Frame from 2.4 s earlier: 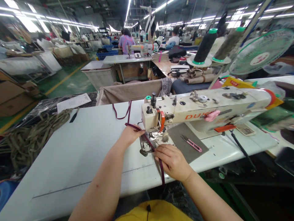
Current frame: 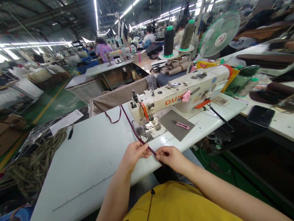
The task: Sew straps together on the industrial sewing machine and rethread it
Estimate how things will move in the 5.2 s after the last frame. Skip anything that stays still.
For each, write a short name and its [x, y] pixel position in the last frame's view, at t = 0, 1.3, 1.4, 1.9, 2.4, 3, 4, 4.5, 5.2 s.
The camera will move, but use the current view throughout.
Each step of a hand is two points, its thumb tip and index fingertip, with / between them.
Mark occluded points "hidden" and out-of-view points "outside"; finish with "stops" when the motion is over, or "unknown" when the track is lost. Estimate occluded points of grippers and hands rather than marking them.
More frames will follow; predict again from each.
maroon fabric strap: [150, 150] [151, 146] [152, 147] [153, 147] [153, 146] [152, 145] [146, 133] [148, 134] [148, 134]
left hand: [150, 143]/[148, 148] [154, 140]/[150, 145] [154, 140]/[150, 145] [156, 141]/[152, 146] [157, 142]/[153, 147] [154, 140]/[151, 145] [141, 127]/[140, 128] [143, 123]/[141, 125] [141, 124]/[140, 124]
right hand: [155, 157]/[157, 159] [153, 154]/[158, 156] [154, 154]/[157, 155] [154, 150]/[157, 153] [154, 147]/[157, 153] [161, 149]/[156, 148] [151, 139]/[146, 138] [151, 138]/[145, 136] [151, 137]/[145, 136]

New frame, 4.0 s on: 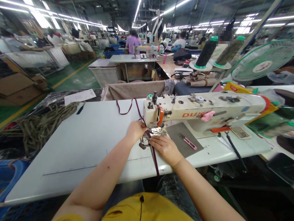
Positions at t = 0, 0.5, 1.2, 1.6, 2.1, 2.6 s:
left hand: [147, 128]/[146, 129] [149, 125]/[146, 126] [147, 125]/[146, 125] [148, 125]/[146, 123] [146, 132]/[148, 125] [146, 145]/[143, 128]

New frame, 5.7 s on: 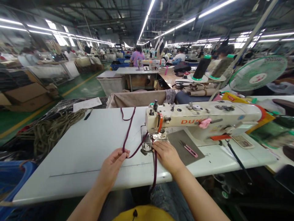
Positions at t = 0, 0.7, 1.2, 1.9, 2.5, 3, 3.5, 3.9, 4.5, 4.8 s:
maroon fabric strap: [134, 154] [135, 168] [135, 169] [137, 172] [138, 171] [139, 172] [140, 175] [138, 169] [154, 148] [154, 148]
pink thread snips: [190, 150] [190, 150] [189, 149] [143, 164] [141, 163] [143, 164] [146, 166] [156, 156] [177, 146] [187, 141]
left hand: [127, 152]/[127, 154] [128, 163]/[130, 162] [129, 169]/[129, 160] [131, 173]/[132, 164] [132, 174]/[134, 165] [133, 174]/[133, 168] [135, 176]/[135, 174] [132, 174]/[131, 176] [148, 181]/[152, 159] [131, 165]/[132, 148]
right hand: [154, 150]/[151, 146] [186, 145]/[187, 141] [188, 148]/[188, 147] [141, 162]/[144, 170] [140, 161]/[142, 168] [142, 164]/[146, 170] [141, 163]/[144, 170] [153, 157]/[156, 163] [181, 149]/[177, 149] [185, 142]/[184, 140]

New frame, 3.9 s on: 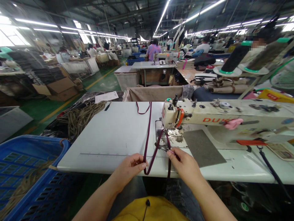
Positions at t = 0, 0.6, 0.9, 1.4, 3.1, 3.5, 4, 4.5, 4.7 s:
maroon fabric strap: [153, 161] [169, 144] [169, 144] [169, 144] [173, 154] [174, 158] [173, 155] [173, 153] [172, 152]
pink thread snips: [171, 152] [196, 145] [208, 141] [217, 128] stops
left hand: [149, 164]/[147, 166] [163, 174]/[168, 154] [145, 157]/[146, 141] [116, 135]/[111, 125] unknown
right hand: [168, 152]/[171, 158] [200, 149]/[195, 148] [206, 142]/[204, 140] [224, 136]/[221, 134] [171, 149]/[165, 141] stops

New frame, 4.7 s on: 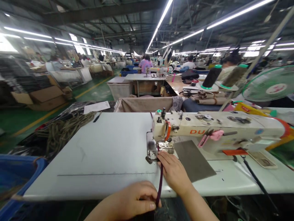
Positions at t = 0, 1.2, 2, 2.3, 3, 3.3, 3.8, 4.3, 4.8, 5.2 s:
left hand: [159, 211]/[163, 211] [61, 171]/[48, 165] unknown

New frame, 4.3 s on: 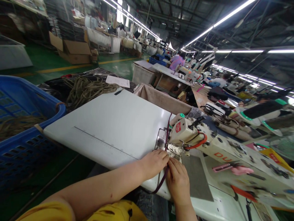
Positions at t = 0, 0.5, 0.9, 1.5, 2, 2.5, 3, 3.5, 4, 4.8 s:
maroon fabric strap: [166, 167] [166, 168] [166, 168] [167, 168] [166, 168] [166, 166] [167, 167] [166, 166] [166, 167] [167, 154]
left hand: [166, 162]/[168, 159] [166, 163]/[168, 160] [166, 163]/[168, 160] [167, 162]/[168, 160] [167, 165]/[167, 162] [166, 164]/[167, 163] [164, 162]/[169, 162] [159, 160]/[169, 161] [158, 160]/[170, 158] [160, 129]/[165, 124]
right hand: [169, 166]/[166, 159] [169, 166]/[165, 160] [169, 166]/[165, 160] [169, 167]/[166, 160] [167, 169]/[167, 163] [173, 169]/[168, 164] [173, 170]/[167, 163] [170, 171]/[167, 167] [170, 169]/[165, 160] [167, 165]/[164, 157]

